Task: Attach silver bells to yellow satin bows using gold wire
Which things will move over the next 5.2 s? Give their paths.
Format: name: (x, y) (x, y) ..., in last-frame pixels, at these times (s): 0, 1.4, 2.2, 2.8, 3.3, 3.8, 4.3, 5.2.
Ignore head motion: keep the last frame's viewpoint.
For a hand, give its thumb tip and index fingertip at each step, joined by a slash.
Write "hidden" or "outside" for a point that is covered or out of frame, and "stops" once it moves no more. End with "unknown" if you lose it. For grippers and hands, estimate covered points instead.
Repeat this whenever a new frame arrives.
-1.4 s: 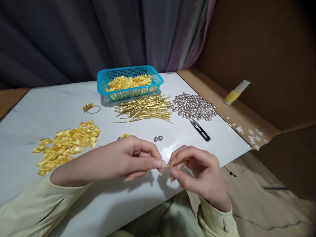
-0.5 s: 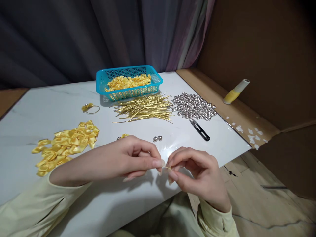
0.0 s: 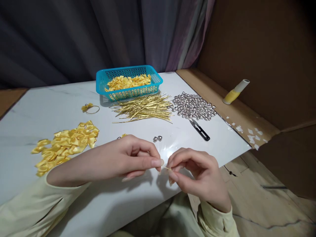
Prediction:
gold wire: (166, 168) (141, 177) (136, 171) (147, 158) (156, 177) (157, 179) (164, 171) (160, 171)
left hand: (161, 170)/(159, 177) (122, 174)/(117, 182) (139, 174)/(136, 197) (148, 155)/(152, 162) (161, 182)/(152, 198) (168, 186)/(148, 202) (169, 168)/(155, 188) (167, 174)/(153, 189)
right hand: (169, 176)/(170, 171) (145, 178)/(139, 178) (141, 166)/(143, 172) (152, 164)/(152, 165) (160, 189)/(148, 173) (153, 204)/(158, 183) (157, 173)/(166, 177) (163, 179)/(169, 182)

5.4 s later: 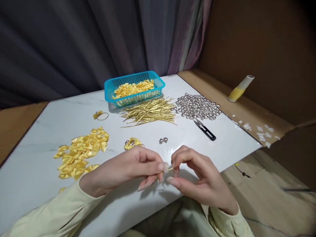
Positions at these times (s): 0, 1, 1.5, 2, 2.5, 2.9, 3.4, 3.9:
gold wire: (169, 169) (168, 169) (168, 172) (168, 172) (170, 171) (169, 170) (168, 169) (164, 165)
left hand: (173, 170)/(161, 183) (172, 170)/(163, 182) (173, 172)/(164, 183) (173, 172)/(163, 185) (174, 172)/(162, 185) (174, 167)/(162, 182) (173, 164)/(162, 180) (165, 154)/(152, 176)
right hand: (169, 182)/(174, 174) (170, 180)/(169, 177) (169, 179)/(164, 176) (170, 180)/(179, 186) (175, 184)/(183, 186) (175, 181)/(173, 178) (170, 181)/(170, 190) (174, 181)/(181, 194)

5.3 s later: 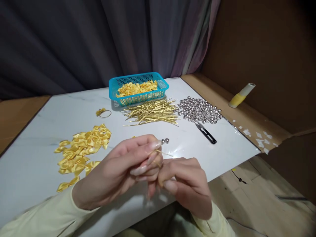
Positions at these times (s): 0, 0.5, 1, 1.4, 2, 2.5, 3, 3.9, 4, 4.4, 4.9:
black thread snips: (206, 133) (204, 133) (207, 130) (193, 161) (177, 168) (172, 167) (170, 168) (169, 170) (168, 169) (170, 167) (172, 173)
gold wire: (160, 153) (159, 151) (157, 158) (165, 161) (169, 166) (167, 170) (166, 173) (167, 173) (166, 172) (166, 167) (166, 166)
left hand: (162, 144)/(152, 166) (158, 145)/(156, 159) (160, 149)/(154, 167) (165, 156)/(167, 167) (167, 162)/(170, 173) (169, 167)/(169, 180) (169, 170)/(167, 182) (169, 172)/(167, 185) (169, 170)/(167, 182) (167, 166)/(167, 180) (166, 163)/(169, 175)
right hand: (165, 186)/(159, 204) (202, 138)/(205, 132) (213, 134)/(208, 136) (187, 170)/(183, 156) (180, 169)/(167, 183) (175, 169)/(166, 184) (174, 169)/(168, 188) (174, 172)/(167, 191) (172, 172)/(165, 191) (173, 165)/(164, 184) (174, 170)/(166, 189)

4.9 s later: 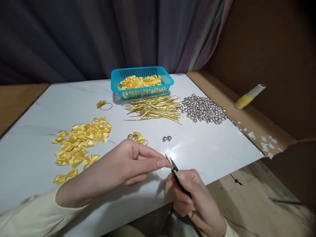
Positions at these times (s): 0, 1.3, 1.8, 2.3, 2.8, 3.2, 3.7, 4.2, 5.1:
black thread snips: (176, 173) (173, 173) (173, 173) (174, 174) (174, 174) (186, 158) (198, 140) (196, 143) (196, 143)
gold wire: (170, 165) (170, 169) (170, 170) (171, 171) (170, 173) (169, 173) (153, 121) hidden hidden
left hand: (171, 162)/(173, 174) (175, 168)/(171, 183) (174, 172)/(172, 181) (176, 171)/(175, 185) (175, 173)/(176, 183) (174, 171)/(171, 182) (153, 117)/(160, 130) (191, 221)/(195, 223) (65, 142)/(79, 144)
right hand: (178, 170)/(168, 189) (176, 169)/(168, 192) (175, 169)/(167, 193) (177, 169)/(166, 193) (177, 171)/(169, 195) (188, 158)/(176, 174) (193, 145)/(196, 135) (155, 146)/(141, 153) (209, 157)/(210, 153)

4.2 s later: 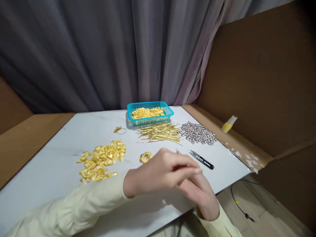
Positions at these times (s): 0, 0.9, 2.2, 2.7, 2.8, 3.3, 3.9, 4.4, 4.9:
gold wire: hidden hidden (146, 150) (160, 136) (163, 132) (166, 131) (155, 147) (156, 149) (158, 151)
yellow satin bow: (113, 178) (113, 178) (103, 180) (105, 176) (118, 182) (147, 155) (139, 171) (144, 172) (143, 167)
bunch of yellow bows with bells and wire loops: (146, 157) (146, 157) (146, 157) (146, 157) (146, 157) (144, 145) (141, 145) stops
left hand: (199, 172)/(202, 179) (113, 153)/(116, 156) (91, 186)/(87, 195) (95, 183)/(100, 188) (107, 185)/(113, 190) (152, 155)/(152, 152) (142, 165)/(140, 170) (144, 168)/(144, 168) (141, 159)/(139, 162)
right hand: (177, 150)/(168, 155) (208, 159)/(208, 158) (150, 146)/(149, 141) (159, 132)/(158, 128) (160, 129)/(160, 126) (168, 131)/(175, 133) (157, 146)/(164, 146) unknown

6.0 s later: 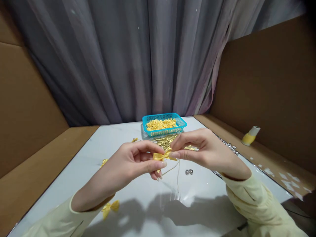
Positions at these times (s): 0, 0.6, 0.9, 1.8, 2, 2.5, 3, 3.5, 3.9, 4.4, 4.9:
yellow satin bow: (164, 155) (165, 155) (165, 157) (163, 152) (164, 151) (164, 150) (164, 146) (165, 148) (161, 144) (160, 151) (166, 153)
left hand: (167, 163)/(165, 158) (165, 152)/(167, 162) (165, 153)/(166, 165) (165, 147)/(162, 161) (165, 147)/(164, 161) (164, 147)/(161, 160) (164, 142)/(161, 158) (163, 144)/(164, 155) (155, 144)/(159, 146) (139, 154)/(164, 157) (157, 156)/(168, 149)
right hand: (168, 156)/(175, 161) (168, 154)/(174, 160) (168, 155)/(174, 161) (174, 159)/(173, 168) (175, 158)/(174, 168) (176, 156)/(174, 167) (181, 156)/(177, 167) (184, 158)/(179, 169) (182, 157)/(180, 170) (180, 156)/(180, 166) (173, 162)/(173, 170)

